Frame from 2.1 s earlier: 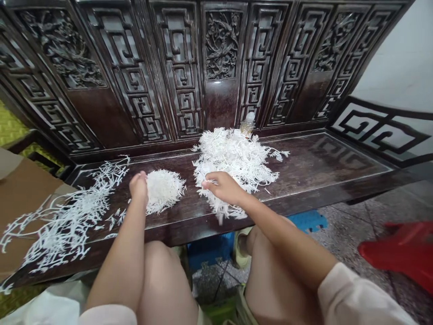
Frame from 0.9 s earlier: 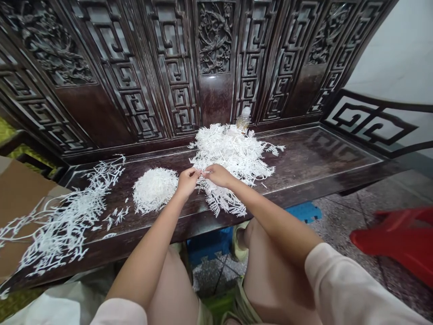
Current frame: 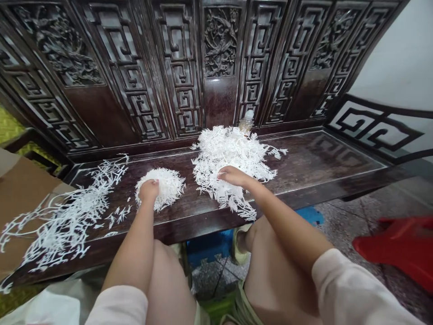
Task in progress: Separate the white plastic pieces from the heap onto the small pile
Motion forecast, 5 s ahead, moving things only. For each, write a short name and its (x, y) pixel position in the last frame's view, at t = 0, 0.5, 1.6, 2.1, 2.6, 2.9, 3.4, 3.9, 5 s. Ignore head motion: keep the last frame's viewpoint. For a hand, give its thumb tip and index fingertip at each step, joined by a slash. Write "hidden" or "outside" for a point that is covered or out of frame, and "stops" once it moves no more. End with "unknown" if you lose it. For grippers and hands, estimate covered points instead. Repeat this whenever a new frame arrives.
left hand: (158, 181)/(158, 182) (191, 171)/(191, 172) (160, 166)/(162, 169) (168, 180)/(165, 177) (208, 175)/(208, 179) (209, 178)/(208, 177) (210, 174)/(207, 176) (205, 172)/(203, 176) (202, 167)/(198, 178)
right hand: (218, 177)/(218, 179) (216, 181)/(217, 182) (217, 171)/(216, 175) (208, 180)/(208, 186) (208, 179)/(209, 187) (207, 177)/(209, 185) (208, 176)/(212, 184) (205, 177)/(206, 182) (219, 164)/(219, 171)

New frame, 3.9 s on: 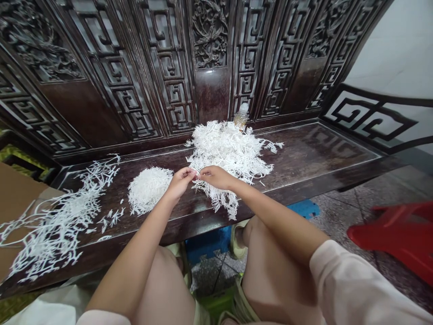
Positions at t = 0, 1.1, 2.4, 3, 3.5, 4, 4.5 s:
white branched plastic sprig: (222, 196) (226, 186) (219, 196) (220, 203) (225, 198) (223, 195) (224, 194)
left hand: (197, 171)/(196, 174) (193, 166)/(190, 178) (199, 166)/(199, 176) (161, 156)/(162, 170) (160, 185)/(156, 190) (159, 177)/(157, 178) (209, 181)/(204, 188)
right hand: (198, 176)/(200, 181) (212, 161)/(213, 169) (201, 180)/(210, 184) (203, 184)/(207, 192) (204, 175)/(203, 181) (203, 170)/(204, 175) (203, 168)/(209, 175)

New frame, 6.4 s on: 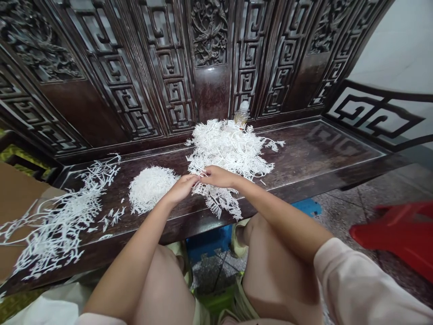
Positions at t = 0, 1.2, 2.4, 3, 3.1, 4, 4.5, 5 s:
white branched plastic sprig: (221, 197) (224, 196) (223, 197) (227, 188) (229, 188) (226, 195) (223, 196) (220, 197)
left hand: (200, 176)/(202, 183) (155, 183)/(154, 183) (199, 179)/(196, 187) (194, 179)/(192, 186) (190, 176)/(190, 181) (207, 186)/(205, 191) (202, 183)/(203, 189) (201, 179)/(199, 186)
right hand: (201, 181)/(205, 183) (200, 178)/(207, 181) (200, 183)/(203, 184) (212, 166)/(215, 169) (214, 164)/(217, 169) (206, 182)/(213, 185) (202, 181)/(208, 184) (199, 180)/(202, 185)

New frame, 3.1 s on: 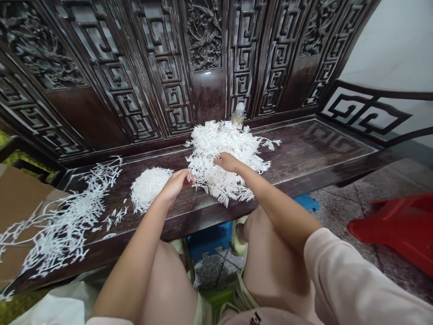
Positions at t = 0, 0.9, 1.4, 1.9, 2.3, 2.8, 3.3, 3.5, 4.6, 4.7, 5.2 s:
white branched plastic sprig: (227, 185) (224, 192) (221, 193) (218, 193) (216, 191) (216, 190) (213, 187) (211, 187) (218, 190) stops
left hand: (189, 174)/(190, 179) (206, 183)/(204, 188) (201, 181)/(201, 186) (200, 176)/(198, 184) (199, 174)/(202, 177) (198, 175)/(195, 182) (197, 171)/(198, 176) (193, 171)/(192, 178) (205, 180)/(203, 186) (204, 179)/(202, 186) (199, 178)/(201, 182)
right hand: (212, 163)/(215, 167) (205, 180)/(211, 182) (201, 179)/(207, 181) (198, 177)/(201, 183) (198, 176)/(198, 179) (200, 176)/(201, 179) (202, 172)/(204, 174) (196, 172)/(199, 174) (205, 175)/(204, 178) (204, 175)/(205, 179) (200, 177)/(202, 181)

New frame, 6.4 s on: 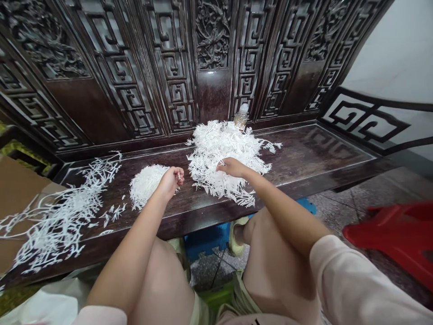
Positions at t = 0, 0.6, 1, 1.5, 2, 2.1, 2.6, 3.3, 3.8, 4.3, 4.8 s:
white branched plastic sprig: (228, 186) (223, 189) (224, 190) (225, 191) (225, 192) (225, 192) (224, 192) (219, 191) (222, 192) (221, 192) (219, 190)
left hand: (180, 172)/(181, 173) (204, 177)/(203, 179) (207, 180)/(206, 183) (207, 182)/(205, 186) (207, 184)/(204, 188) (207, 184)/(204, 187) (204, 181)/(202, 186) (184, 172)/(182, 174) (205, 178)/(204, 167) (208, 179)/(206, 184) (203, 176)/(199, 183)
right hand: (219, 166)/(219, 169) (208, 175)/(206, 180) (209, 175)/(209, 179) (209, 178)/(211, 182) (207, 181)/(211, 184) (206, 181)/(210, 184) (208, 185)/(209, 189) (210, 175)/(209, 179) (210, 176)/(211, 179) (207, 175)/(210, 179) (206, 173)/(211, 176)

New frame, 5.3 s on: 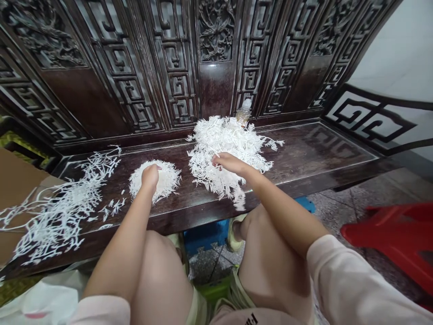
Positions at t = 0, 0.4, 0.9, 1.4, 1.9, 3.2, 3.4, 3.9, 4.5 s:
white branched plastic sprig: (226, 183) (221, 187) (221, 187) (219, 185) (220, 192) (221, 193) (222, 194) (221, 192) (222, 188)
left hand: (159, 168)/(162, 169) (160, 171)/(159, 171) (206, 172)/(205, 173) (202, 171)/(200, 177) (200, 171)/(200, 177) (198, 167)/(197, 177) (198, 171)/(197, 178) (197, 175)/(197, 177) (201, 168)/(198, 178)
right hand: (213, 161)/(214, 165) (207, 165)/(210, 169) (205, 161)/(208, 166) (214, 156)/(221, 143) (202, 169)/(201, 176) (198, 171)/(198, 177) (199, 171)/(201, 176) (200, 173)/(202, 178) (205, 167)/(209, 173)

